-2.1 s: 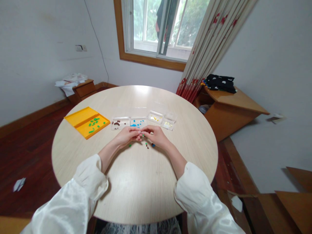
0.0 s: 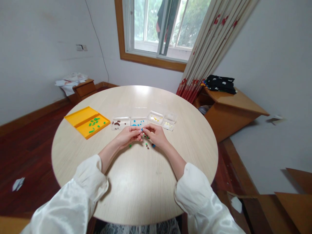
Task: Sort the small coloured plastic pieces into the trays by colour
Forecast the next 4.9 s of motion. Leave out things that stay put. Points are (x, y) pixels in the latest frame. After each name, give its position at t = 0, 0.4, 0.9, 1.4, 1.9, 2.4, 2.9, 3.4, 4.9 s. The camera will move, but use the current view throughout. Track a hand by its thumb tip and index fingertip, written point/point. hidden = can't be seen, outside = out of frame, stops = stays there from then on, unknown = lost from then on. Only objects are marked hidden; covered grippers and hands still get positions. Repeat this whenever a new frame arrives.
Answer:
left hand: (144, 131)/(143, 133) (145, 132)/(143, 133) (146, 131)/(143, 133) (146, 132)/(143, 133) (146, 132)/(143, 133) (145, 131)/(142, 133) (145, 132)/(142, 133) (145, 131)/(142, 132) (137, 124)/(135, 126)
right hand: (143, 129)/(141, 131) (144, 129)/(141, 132) (144, 130)/(143, 134) (144, 130)/(143, 134) (144, 130)/(142, 135) (144, 130)/(141, 134) (143, 130)/(141, 134) (143, 129)/(141, 133) (147, 123)/(145, 118)

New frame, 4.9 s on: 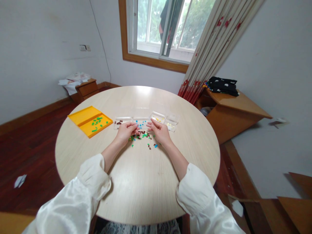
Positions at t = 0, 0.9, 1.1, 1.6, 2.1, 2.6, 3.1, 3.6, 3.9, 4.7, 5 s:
left hand: (140, 124)/(138, 126) (145, 128)/(144, 132) (141, 122)/(141, 127) (135, 117)/(133, 130) (138, 120)/(135, 125) (135, 123)/(136, 121) (133, 121)/(135, 121) (131, 120)/(128, 125) (133, 120)/(129, 126) (146, 130)/(145, 130) (138, 123)/(139, 122)
right hand: (149, 123)/(148, 119) (146, 128)/(144, 129) (147, 128)/(145, 129) (146, 129)/(145, 129) (148, 125)/(147, 119) (149, 126)/(148, 119) (152, 132)/(147, 132) (151, 134)/(147, 134) (152, 135)/(149, 136) (148, 131)/(145, 132) (148, 130)/(146, 130)

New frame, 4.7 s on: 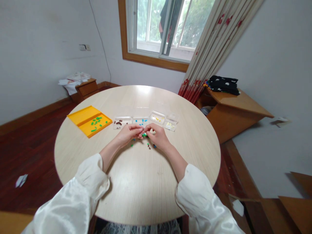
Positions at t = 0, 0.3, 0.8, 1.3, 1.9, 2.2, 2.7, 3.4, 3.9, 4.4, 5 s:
small brown plastic piece: hidden hidden hidden hidden hidden hidden hidden (147, 136) (146, 132) (144, 130) (122, 119)
left hand: (144, 130)/(144, 130) (137, 123)/(138, 122) (115, 118)/(116, 116) (114, 118)/(115, 116) (142, 127)/(140, 127) (146, 131)/(143, 129) (142, 127)/(139, 125) (121, 119)/(123, 116) (128, 120)/(128, 121) (145, 132)/(145, 132) (125, 119)/(126, 119)
right hand: (147, 131)/(144, 132) (147, 130)/(145, 130) (148, 137)/(146, 137) (149, 135)/(146, 135) (147, 129)/(146, 122) (144, 132)/(143, 122) (147, 129)/(145, 124) (148, 138)/(146, 139) (149, 133)/(145, 133) (146, 132)/(145, 131) (144, 136)/(140, 133)

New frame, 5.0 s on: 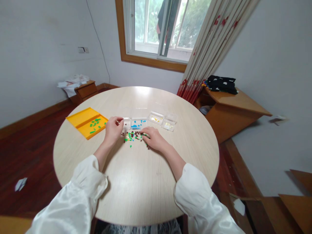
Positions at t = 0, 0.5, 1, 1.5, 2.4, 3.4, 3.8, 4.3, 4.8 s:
left hand: (123, 120)/(124, 120) (121, 121)/(122, 121) (121, 121)/(121, 118) (129, 124)/(129, 126) (133, 134)/(134, 135) (137, 130)/(136, 129) (138, 131)/(137, 125) (137, 127)/(138, 125) (137, 129)/(138, 128)
right hand: (143, 136)/(138, 134) (141, 138)/(138, 136) (143, 135)/(139, 137) (144, 134)/(142, 138) (144, 135)/(139, 134) (144, 135)/(141, 135) (145, 135)/(142, 137) (145, 131)/(141, 131) (145, 130)/(142, 127)

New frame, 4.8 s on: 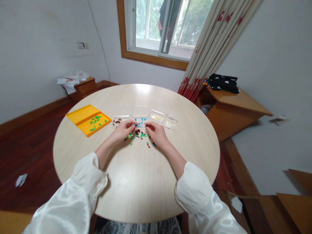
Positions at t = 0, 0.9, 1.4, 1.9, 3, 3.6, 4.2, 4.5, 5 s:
right hand: (146, 128)/(143, 125) (143, 130)/(142, 129) (142, 129)/(141, 130) (142, 129)/(142, 129) (142, 128)/(145, 127) (142, 129)/(146, 127) stops

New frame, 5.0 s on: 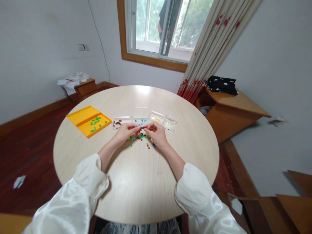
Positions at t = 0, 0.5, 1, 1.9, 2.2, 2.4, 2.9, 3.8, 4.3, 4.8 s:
small brown plastic piece: (141, 127) (136, 123) (125, 117) (121, 121) (120, 122) (120, 124) hidden hidden hidden hidden
left hand: (143, 127)/(142, 130) (137, 123)/(132, 126) (122, 116)/(119, 116) (121, 119)/(120, 120) (121, 118)/(120, 119) (119, 117)/(119, 116) (123, 117)/(124, 116) (133, 132)/(138, 132) (132, 132)/(138, 132) (135, 133)/(139, 134)
right hand: (143, 129)/(148, 130) (143, 129)/(146, 128) (143, 128)/(145, 128) (143, 133)/(139, 131) (139, 139)/(134, 134) (141, 137)/(136, 135) (145, 134)/(140, 135) (147, 125)/(145, 121) (149, 124)/(149, 117) (148, 124)/(149, 117)

